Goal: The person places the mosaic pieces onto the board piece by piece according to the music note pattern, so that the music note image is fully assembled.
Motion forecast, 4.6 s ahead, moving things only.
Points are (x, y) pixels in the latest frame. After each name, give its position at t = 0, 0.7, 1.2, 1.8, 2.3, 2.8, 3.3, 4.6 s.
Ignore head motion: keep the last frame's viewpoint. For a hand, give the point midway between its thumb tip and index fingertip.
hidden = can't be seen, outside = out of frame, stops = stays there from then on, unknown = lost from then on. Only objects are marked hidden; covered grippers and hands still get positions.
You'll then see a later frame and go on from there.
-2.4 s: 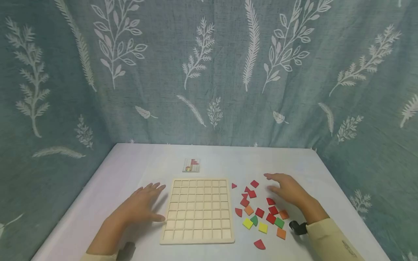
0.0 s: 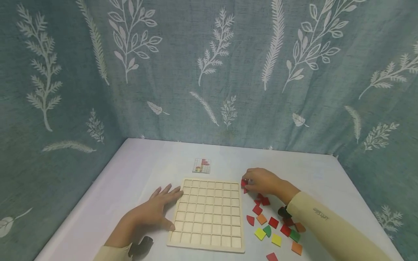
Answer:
red square mosaic tile: (244, 183) (221, 182) (212, 184) stops
right hand: (237, 185) (215, 184) (206, 185) (205, 186) (205, 188) (214, 182) (240, 187) (259, 206)

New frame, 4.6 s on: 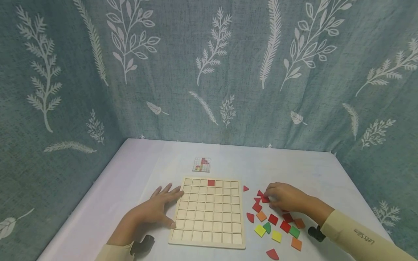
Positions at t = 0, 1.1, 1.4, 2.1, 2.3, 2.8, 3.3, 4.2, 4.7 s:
red triangle mosaic tile: (260, 193) (259, 192) (258, 191) (249, 181) (242, 179) (223, 180) (222, 180) (218, 183) (218, 183)
right hand: (259, 203) (255, 199) (251, 194) (240, 185) (232, 183) (216, 182) (216, 182) (213, 185) (218, 183)

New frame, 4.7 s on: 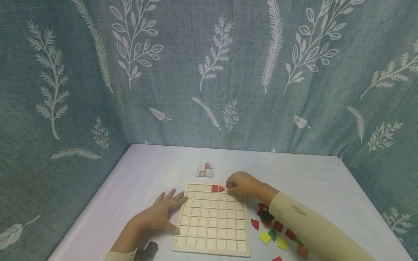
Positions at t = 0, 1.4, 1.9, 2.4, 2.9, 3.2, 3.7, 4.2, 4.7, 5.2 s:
red square mosaic tile: hidden (269, 204) (265, 200) (243, 200) (225, 196) (220, 194) (214, 195) stops
right hand: (221, 189) (262, 206) (258, 201) (237, 201) (220, 195) (214, 193) (210, 195) (210, 197) (209, 198) (210, 194)

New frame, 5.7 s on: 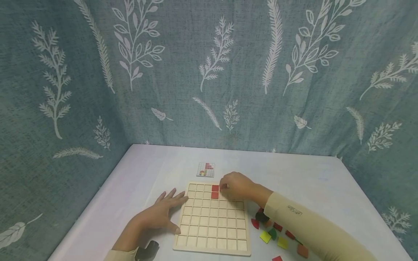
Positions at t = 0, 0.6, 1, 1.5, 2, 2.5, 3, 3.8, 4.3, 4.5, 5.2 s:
red square mosaic tile: (262, 213) (262, 213) (262, 213) (261, 212) (260, 207) (257, 205) (242, 200) (227, 195) (223, 194) stops
right hand: (216, 190) (243, 187) (253, 195) (254, 211) (253, 208) (249, 208) (236, 202) (221, 197) (218, 196) stops

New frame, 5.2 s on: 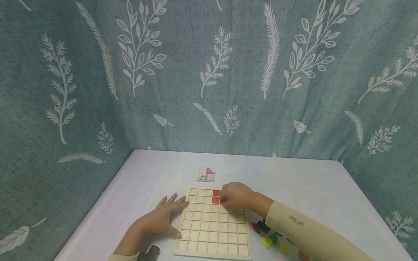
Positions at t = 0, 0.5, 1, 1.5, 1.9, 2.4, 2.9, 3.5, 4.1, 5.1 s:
red triangle mosaic tile: (251, 198) (251, 198) (251, 198) (251, 198) (251, 196) (248, 195) (235, 196) (233, 199) stops
right hand: (218, 203) (228, 195) (247, 195) (247, 198) (244, 201) (241, 199) (228, 200) (225, 201) (224, 200) (254, 199)

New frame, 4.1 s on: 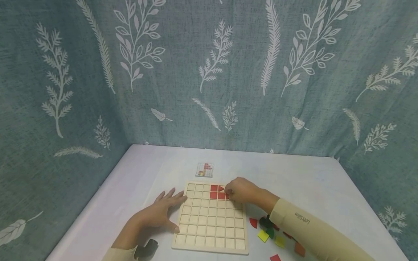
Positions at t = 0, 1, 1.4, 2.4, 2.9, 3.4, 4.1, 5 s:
red square mosaic tile: hidden (291, 223) (291, 223) (290, 221) (278, 216) (258, 205) (225, 199) (213, 202)
right hand: (222, 195) (252, 194) (268, 202) (281, 225) (270, 218) (250, 207) (219, 203) (206, 205)

